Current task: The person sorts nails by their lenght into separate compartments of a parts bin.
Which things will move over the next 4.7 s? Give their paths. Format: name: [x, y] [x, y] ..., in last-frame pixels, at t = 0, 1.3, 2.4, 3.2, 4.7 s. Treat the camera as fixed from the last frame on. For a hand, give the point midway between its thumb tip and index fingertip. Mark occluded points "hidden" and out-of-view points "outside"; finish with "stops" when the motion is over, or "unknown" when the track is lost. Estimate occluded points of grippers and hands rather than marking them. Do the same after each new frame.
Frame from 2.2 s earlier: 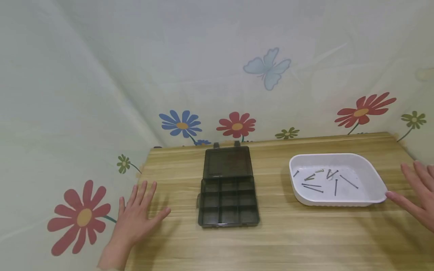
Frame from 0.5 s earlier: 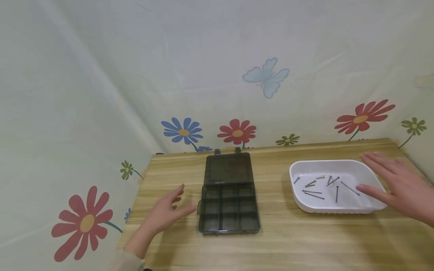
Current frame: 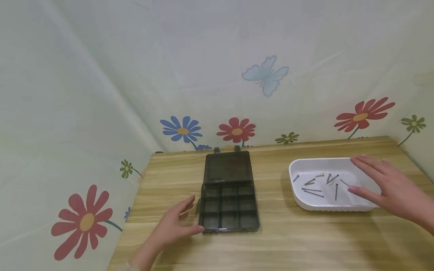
left hand: [195, 209] [201, 216] stops
right hand: [342, 175] [332, 181] [306, 183] stops

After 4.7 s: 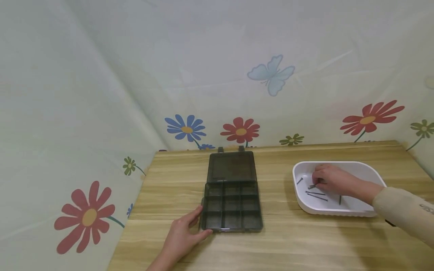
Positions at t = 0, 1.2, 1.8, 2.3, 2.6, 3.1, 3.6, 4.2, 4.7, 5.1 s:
short brass screw: [313, 186] [312, 177] [290, 173] [268, 184] [258, 188] [244, 189] [225, 186] [217, 187] [213, 192] [214, 194]
right hand: [307, 186] [307, 179] [288, 175] [267, 184] [258, 187] [244, 188] [225, 186] [216, 186] [213, 189] [211, 189]

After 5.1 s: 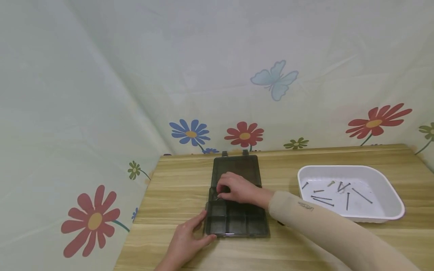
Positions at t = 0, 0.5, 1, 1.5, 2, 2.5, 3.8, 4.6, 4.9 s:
right hand: [215, 193] [226, 188] [260, 183] [293, 179] [300, 182] [298, 186] [299, 189] stops

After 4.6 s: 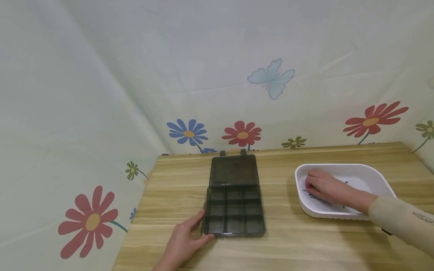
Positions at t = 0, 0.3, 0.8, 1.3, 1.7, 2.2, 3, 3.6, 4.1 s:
short gray nail: [305, 190] [305, 190] [304, 182] [297, 177] [279, 177] [247, 181] [217, 187] hidden hidden
right hand: [300, 189] [300, 188] [299, 183] [293, 177] [276, 178] [245, 181] [216, 185] [215, 189] [231, 186]

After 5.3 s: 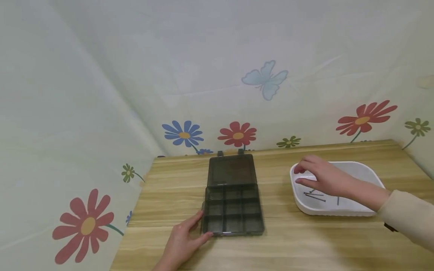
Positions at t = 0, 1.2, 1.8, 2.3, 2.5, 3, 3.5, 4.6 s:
short dark screw: [311, 191] [311, 191] [311, 191] [311, 190] [311, 189] [306, 180] [295, 171] [227, 182]
right hand: [289, 178] [304, 186] [304, 190] [304, 191] [304, 190] [301, 182] [291, 173] [228, 181]

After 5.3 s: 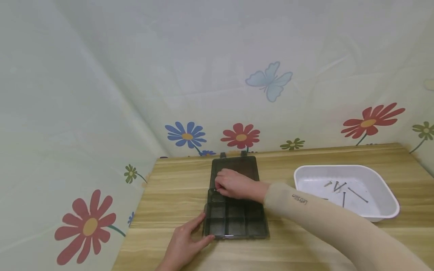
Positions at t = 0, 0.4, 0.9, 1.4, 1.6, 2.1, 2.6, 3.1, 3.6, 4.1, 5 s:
right hand: [215, 188] [214, 189] [223, 188] [252, 182] [265, 181] [295, 177] [312, 178] [316, 185] [317, 187] [318, 188] [315, 187]

